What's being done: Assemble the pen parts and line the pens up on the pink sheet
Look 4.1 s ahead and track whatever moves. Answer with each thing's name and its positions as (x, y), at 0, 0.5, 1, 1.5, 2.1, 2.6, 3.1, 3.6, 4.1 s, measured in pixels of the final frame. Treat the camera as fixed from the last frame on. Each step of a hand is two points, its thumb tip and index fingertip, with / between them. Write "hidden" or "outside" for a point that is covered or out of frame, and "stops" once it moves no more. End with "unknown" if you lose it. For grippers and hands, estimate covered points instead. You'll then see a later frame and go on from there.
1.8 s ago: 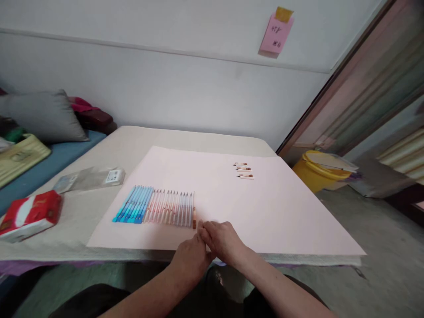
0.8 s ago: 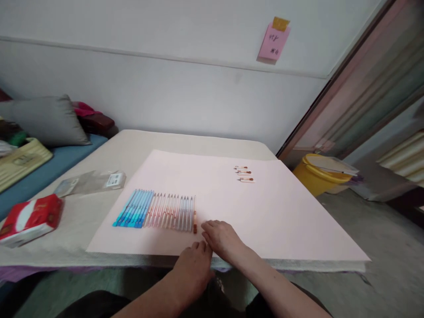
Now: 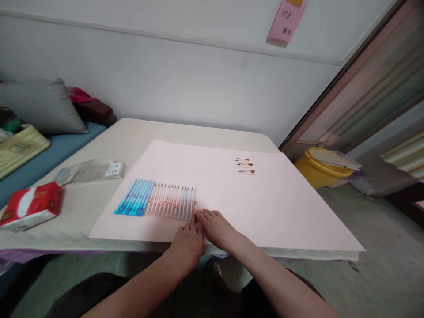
pale pink pen front barrel: (248, 174) (248, 174) (248, 174) (248, 174) (248, 174) (248, 174) (244, 172) (237, 184) (215, 206)
thin white pen refill with dark tip: (243, 172) (243, 172) (243, 172) (243, 172) (243, 172) (243, 172) (241, 170) (236, 181) (214, 200)
orange pen rear barrel with brown end: (250, 171) (250, 171) (250, 171) (250, 171) (250, 171) (250, 171) (247, 170) (242, 183) (220, 203)
left hand: (203, 248)/(200, 233) (203, 246)/(201, 229) (204, 248)/(203, 231) (204, 246)/(202, 231) (202, 244)/(201, 232) (205, 243)/(207, 232) (207, 244)/(210, 229) (207, 244)/(210, 236) (206, 254)/(208, 245)
right hand: (203, 225)/(195, 216) (203, 226)/(194, 216) (201, 226)/(193, 214) (200, 226)/(192, 213) (206, 221)/(199, 212) (234, 189)/(229, 184) (249, 174)/(248, 173) (240, 189)/(241, 190) (218, 209)/(220, 208)

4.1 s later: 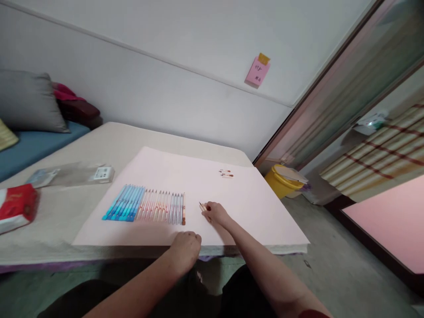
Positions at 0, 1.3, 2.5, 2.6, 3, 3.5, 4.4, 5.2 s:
pale pink pen front barrel: (203, 210) (204, 207) (196, 210) (196, 209) (191, 206) (177, 196) (182, 198) (184, 201)
orange pen rear barrel with brown end: (208, 208) hidden hidden (220, 204) stops
left hand: (197, 252)/(198, 244) (195, 247)/(196, 240) (195, 212)/(190, 206) (195, 209)/(188, 203) (192, 204)/(187, 196) (176, 195)/(171, 189) (180, 196)/(178, 194) (185, 201)/(182, 198)
right hand: (205, 213)/(207, 212) (210, 208)/(209, 208) (201, 214)/(201, 218) (198, 215)/(199, 221) (204, 209)/(203, 214) (200, 219)/(198, 218) (191, 211)/(191, 216) (193, 202)/(195, 212)

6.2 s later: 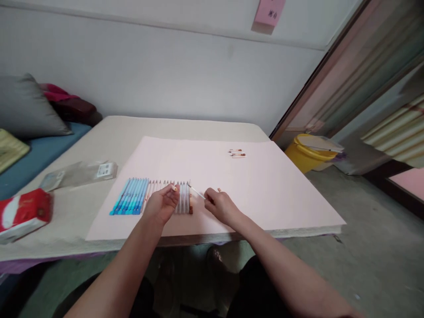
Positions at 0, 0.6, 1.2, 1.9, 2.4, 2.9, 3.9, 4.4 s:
pale pink pen front barrel: (173, 186) (175, 187) (183, 191) (182, 192) (181, 195) stops
thin white pen refill with dark tip: (198, 193) (194, 199) (194, 198) (193, 201) (191, 203) (188, 199) stops
left hand: (173, 187)/(172, 184) (175, 185)/(172, 179) (192, 194)/(182, 181) (193, 197)/(180, 183) (191, 200)/(180, 187) (184, 195)/(176, 188) stops
right hand: (208, 201)/(206, 200) (204, 206)/(203, 209) (197, 200)/(198, 200) (195, 203)/(197, 204) (195, 205)/(195, 207) (222, 186)/(222, 188) (215, 190)/(215, 189) (215, 190)/(213, 190)

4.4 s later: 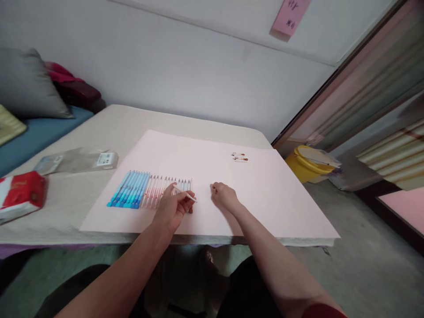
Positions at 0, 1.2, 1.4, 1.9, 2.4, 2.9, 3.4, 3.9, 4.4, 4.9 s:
pale pink pen front barrel: (181, 192) (180, 191) (180, 191) (180, 190) (179, 189) (179, 190) (176, 185) (172, 182) (178, 183) (175, 183)
thin white pen refill with dark tip: (191, 198) (191, 197) (191, 197) (190, 197) (189, 196) (189, 196) (187, 192) (184, 189) (188, 191) hidden
orange pen rear barrel with brown end: hidden (217, 184) (219, 185) (218, 191) (219, 192) (223, 187) (213, 183) (195, 196) (195, 197) (191, 194)
left hand: (187, 193)/(178, 182) (186, 192)/(178, 181) (187, 192)/(178, 181) (186, 192)/(178, 181) (186, 191)/(177, 180) (186, 192)/(177, 180) (183, 188)/(174, 178) (179, 184)/(169, 174) (187, 186)/(175, 173) (182, 181)/(173, 174)
right hand: (216, 191)/(214, 191) (218, 187)/(214, 186) (220, 185)/(216, 184) (218, 192)/(217, 189) (219, 187)/(221, 187) (225, 179)/(226, 180) (213, 184)/(214, 186) (199, 197)/(197, 203) stops

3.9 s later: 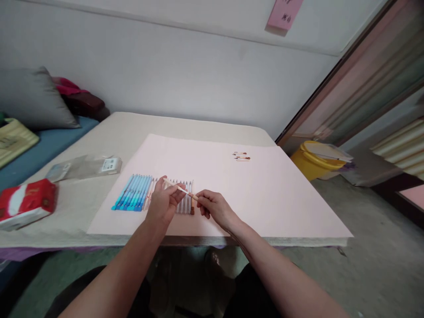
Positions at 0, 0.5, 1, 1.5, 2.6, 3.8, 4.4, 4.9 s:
orange pen rear barrel with brown end: (195, 197) (195, 198) (190, 196) stops
left hand: (179, 186)/(169, 177) (186, 188)/(174, 175) (180, 183)/(172, 176) (180, 182)/(179, 183) (182, 183)/(179, 179) (179, 182)/(168, 174) (179, 181)/(174, 183) (180, 181)/(179, 185)
right hand: (198, 199)/(197, 204) (197, 198)/(196, 203) (196, 198)/(196, 202) (194, 198)/(191, 196) (191, 197)/(192, 203) (189, 198)/(187, 200) (190, 197)/(187, 199) (193, 196)/(190, 198)

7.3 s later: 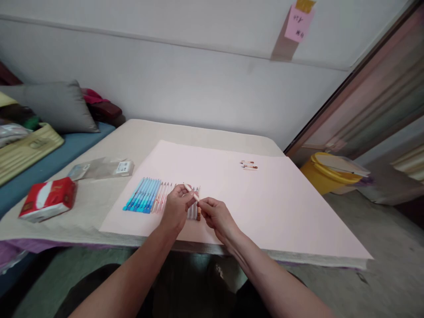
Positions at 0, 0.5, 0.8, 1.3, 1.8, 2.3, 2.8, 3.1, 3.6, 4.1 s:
pale pink pen front barrel: (189, 190) (189, 188) (191, 188) (192, 189) (187, 189) (181, 185) (189, 188) (203, 193) stops
orange pen rear barrel with brown end: (197, 200) (199, 203) (201, 201) (202, 204) (203, 202) (199, 200) (201, 209) (209, 214) (202, 212) (202, 212)
left hand: (195, 190)/(191, 188) (197, 191)/(196, 199) (197, 190)/(199, 196) (201, 193)/(202, 201) (196, 191)/(196, 195) (190, 188)/(190, 189) (198, 192)/(199, 198) (194, 191)/(191, 189) (226, 250)/(226, 253) (220, 285)/(221, 264)
right hand: (200, 201)/(201, 207) (202, 201)/(202, 209) (203, 200)/(203, 208) (205, 200)/(203, 209) (210, 196)/(205, 204) (207, 211)/(205, 203) (204, 215)/(203, 207) (208, 214)/(207, 206) (204, 211)/(204, 205) (204, 212)/(204, 206)

